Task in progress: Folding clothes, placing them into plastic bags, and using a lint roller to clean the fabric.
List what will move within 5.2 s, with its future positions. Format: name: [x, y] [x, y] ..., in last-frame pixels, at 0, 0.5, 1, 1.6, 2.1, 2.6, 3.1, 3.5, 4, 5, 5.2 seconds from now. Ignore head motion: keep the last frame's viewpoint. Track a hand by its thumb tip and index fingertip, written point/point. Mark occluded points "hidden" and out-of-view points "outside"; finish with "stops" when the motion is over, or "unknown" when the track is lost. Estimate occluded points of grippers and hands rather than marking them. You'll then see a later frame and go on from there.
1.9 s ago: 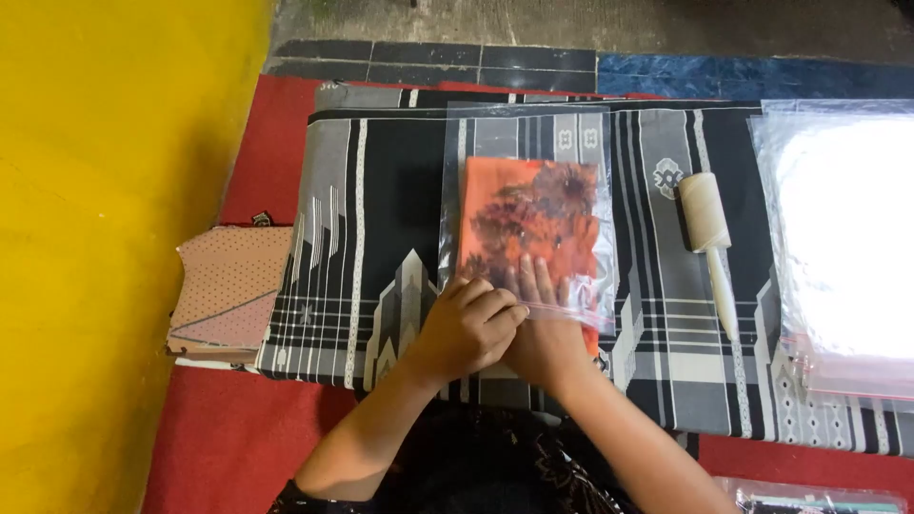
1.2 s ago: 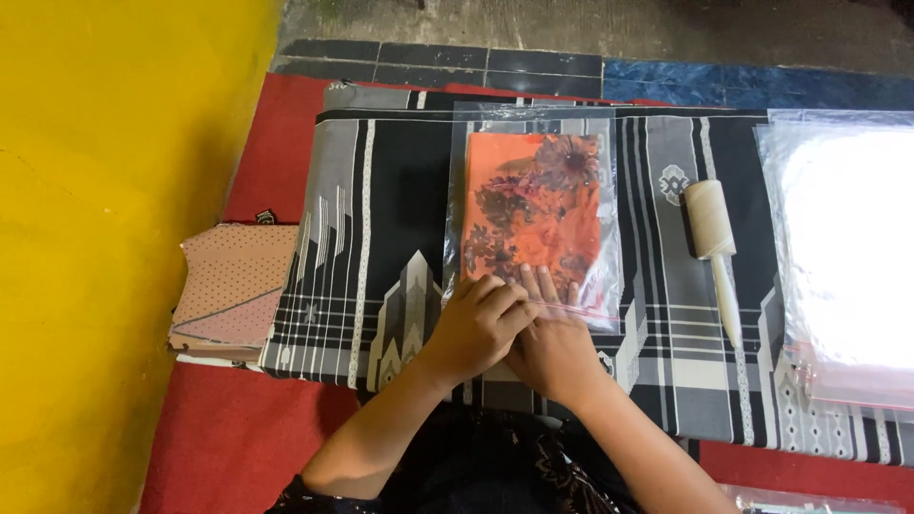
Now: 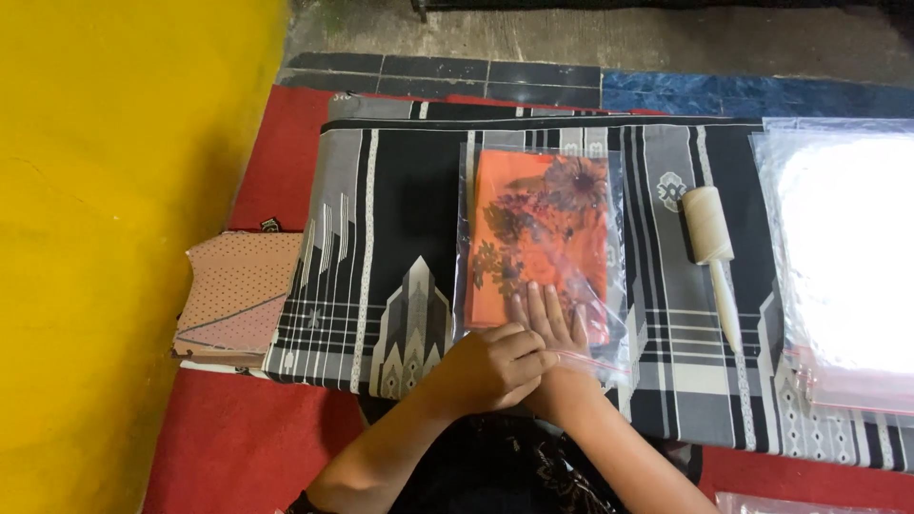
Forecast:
left hand: [545, 367]/[541, 368] [543, 366]/[545, 368] [542, 363]/[554, 351] [533, 362]/[538, 349] [546, 369]/[544, 345] [574, 352]/[560, 358] [566, 357]/[569, 347] [561, 354]/[558, 351] [563, 354]/[559, 351] [543, 356]/[537, 359] [541, 359]/[540, 358]
right hand: [522, 359]/[509, 300] [524, 341]/[507, 289] [523, 391]/[526, 359] [614, 393]/[596, 364] [610, 367]/[604, 350] [614, 369]/[610, 354] [588, 364]/[590, 357] [589, 364]/[593, 357] [591, 364]/[591, 358] [584, 367]/[582, 355] [569, 366]/[563, 357]

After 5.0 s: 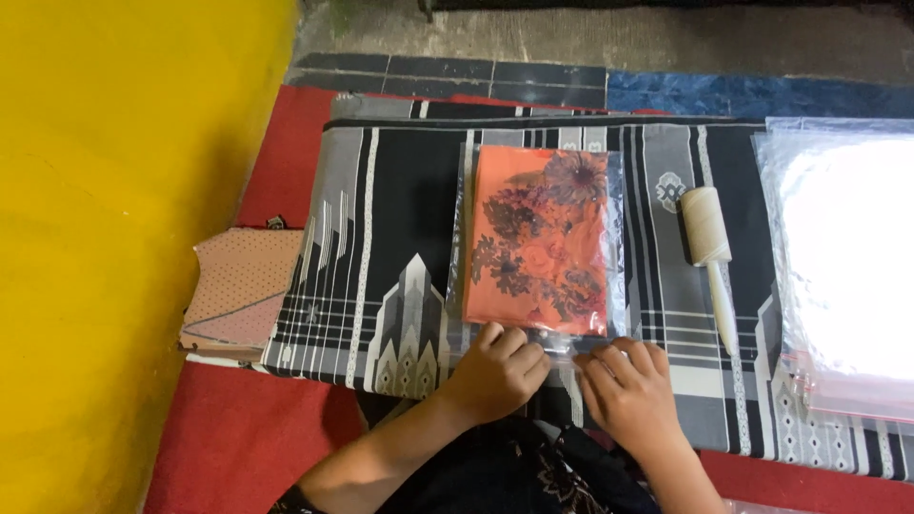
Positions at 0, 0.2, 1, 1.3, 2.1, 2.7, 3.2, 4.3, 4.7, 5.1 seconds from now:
orange floral folded cloth: [538, 236] [537, 242] [546, 243] [543, 243] [543, 246] [538, 248] [546, 250] [540, 255] [539, 297] [542, 299]
clear plastic zip bag: [538, 250] [537, 254] [546, 256] [543, 258] [543, 260] [537, 263] [544, 265] [540, 270] [541, 309] [547, 321]
left hand: [541, 357]/[535, 359] [539, 359]/[538, 358] [520, 359]/[518, 360] [518, 363]/[516, 358] [503, 367]/[505, 357] [494, 357]/[491, 360] [504, 365]/[502, 362] [496, 365]/[500, 367] [491, 422]/[498, 412] [478, 286]/[497, 293]
right hand: [583, 368]/[581, 356] [567, 367]/[562, 358] [562, 368]/[560, 362] [541, 374]/[536, 359] [531, 375]/[522, 355] [587, 381]/[590, 372] [580, 384]/[584, 357] [592, 402]/[632, 383] [598, 366]/[580, 344] [596, 350]/[589, 320]

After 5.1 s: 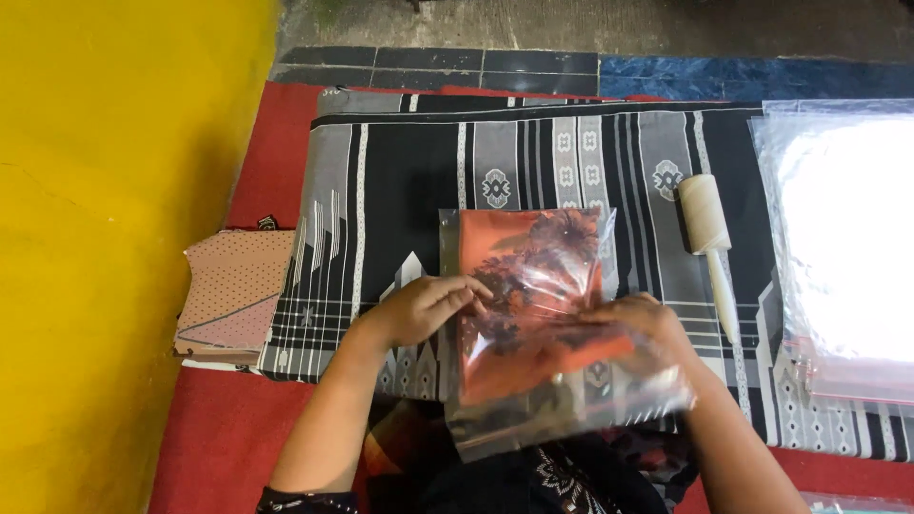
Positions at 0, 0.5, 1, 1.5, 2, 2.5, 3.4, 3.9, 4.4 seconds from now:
orange floral folded cloth: [536, 300] [538, 266] [534, 270] stops
clear plastic zip bag: [541, 321] [538, 249] [535, 256] stops
left hand: [469, 289]/[490, 295] [462, 290]/[433, 219] [448, 291]/[431, 233] [440, 301]/[441, 248] [523, 267]/[517, 223] [521, 270]/[517, 226] [526, 276]/[516, 227] [533, 310]/[520, 231] [541, 308]/[518, 225]
right hand: [592, 349]/[584, 319] [606, 298]/[628, 239] [611, 292]/[637, 248] [607, 293]/[638, 259] [536, 271]/[541, 225] [531, 273]/[540, 224] [540, 269]/[541, 228] [501, 284]/[512, 224] [613, 224]/[603, 197]

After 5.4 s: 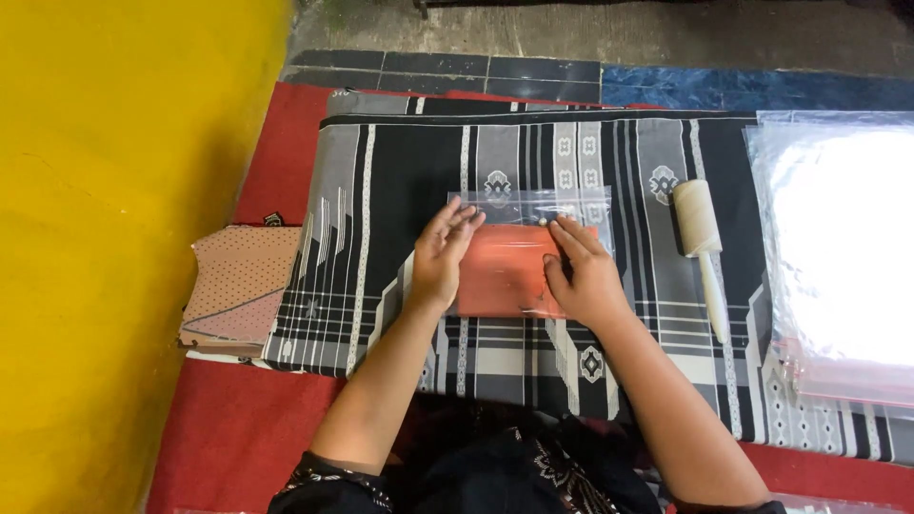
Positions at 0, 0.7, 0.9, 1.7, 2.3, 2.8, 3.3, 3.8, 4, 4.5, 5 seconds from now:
orange floral folded cloth: [528, 270] [532, 274] [531, 276] [533, 277] [538, 269] [573, 232] [552, 285] [555, 285] [553, 283] stops
clear plastic zip bag: [530, 256] [532, 259] [531, 261] [533, 261] [542, 253] [552, 236] [538, 284] stops
left hand: [466, 227]/[458, 199] [523, 277]/[520, 236] [525, 285]/[517, 238] [535, 317]/[525, 241] [529, 293]/[520, 261] [434, 192]/[496, 194] [491, 247]/[500, 221] [584, 242]/[594, 220] [587, 241]/[594, 215] [585, 243]/[599, 201] [586, 226]/[594, 205]
right hand: [548, 258]/[552, 225] [521, 293]/[527, 239] [519, 298]/[525, 237] [589, 268]/[609, 247] [601, 241]/[623, 219] [564, 314]/[567, 327] [501, 370]/[490, 314] [502, 379]/[491, 313] [500, 383]/[489, 314] [500, 433]/[489, 350] [513, 372]/[494, 314]

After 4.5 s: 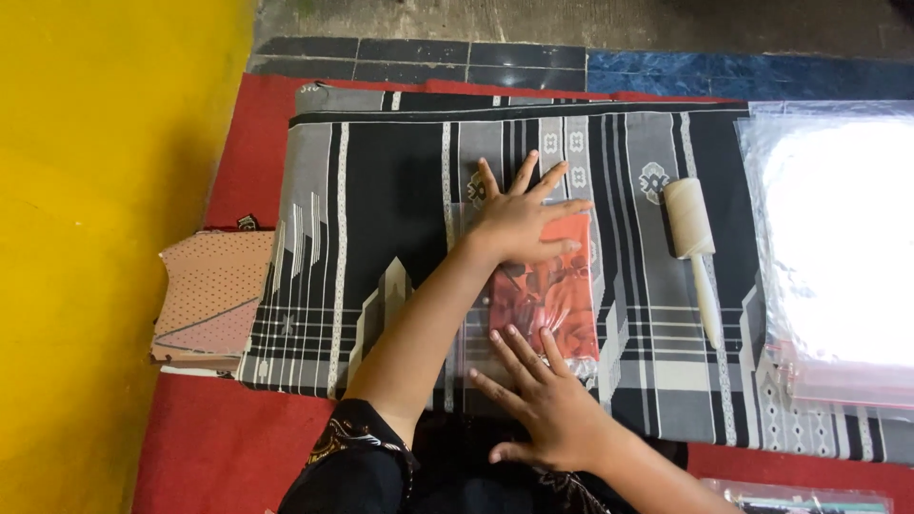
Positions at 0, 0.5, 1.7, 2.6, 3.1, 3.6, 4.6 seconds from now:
left hand: [571, 249]/[584, 204] [572, 232]/[580, 208] [568, 257]/[578, 236] [572, 239]/[576, 215] [501, 189]/[529, 175] [470, 216]/[458, 187] [459, 236]/[444, 185]
right hand: [487, 458]/[473, 369] [499, 389]/[478, 329] [496, 403]/[480, 337] [509, 418]/[487, 363] [492, 383]/[488, 317] [485, 326]/[475, 281] [476, 334]/[479, 278]

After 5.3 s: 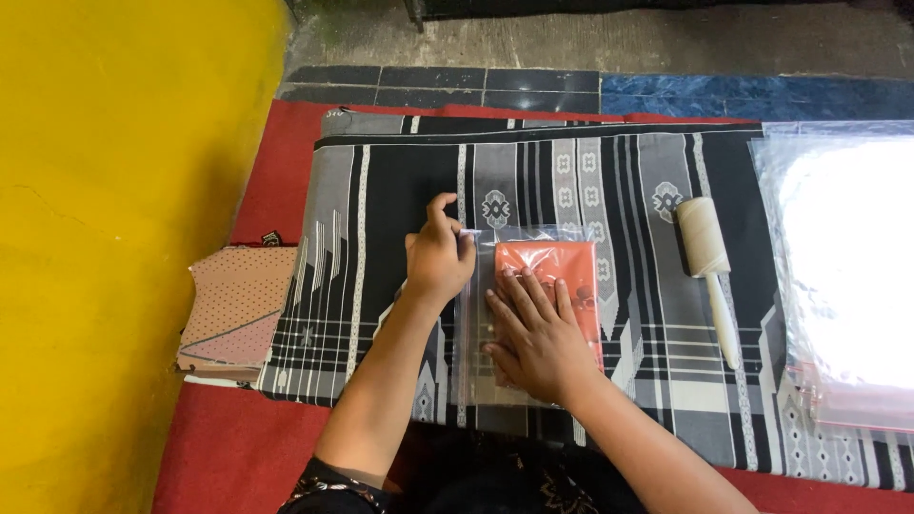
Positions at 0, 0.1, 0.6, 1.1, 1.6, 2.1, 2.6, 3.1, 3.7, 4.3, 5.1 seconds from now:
orange floral folded cloth: [547, 314] [547, 313] [548, 313] [548, 312] [547, 314] [549, 314] [549, 316] [550, 312] [562, 322] [556, 327] [491, 325]
clear plastic zip bag: [531, 316] [531, 315] [531, 315] [531, 313] [530, 315] [532, 316] [532, 317] [533, 314] [548, 323] [539, 327] [475, 331]
left hand: [465, 240]/[453, 197] [468, 238]/[457, 201] [469, 229]/[457, 201] [470, 250]/[471, 242] [470, 274]/[473, 242] [468, 277]/[464, 272] [465, 302]/[465, 284] [471, 345]/[479, 281] [437, 353]/[434, 298] [426, 316]/[410, 275] [367, 382]/[373, 349]
right hand: [485, 350]/[488, 292] [486, 350]/[488, 290] [485, 349]/[489, 291] [488, 348]/[489, 290] [487, 349]/[486, 292] [487, 349]/[489, 293] [490, 352]/[489, 295] [497, 345]/[490, 292] [657, 334]/[667, 321] [650, 335]/[663, 308] [576, 296]/[584, 265]

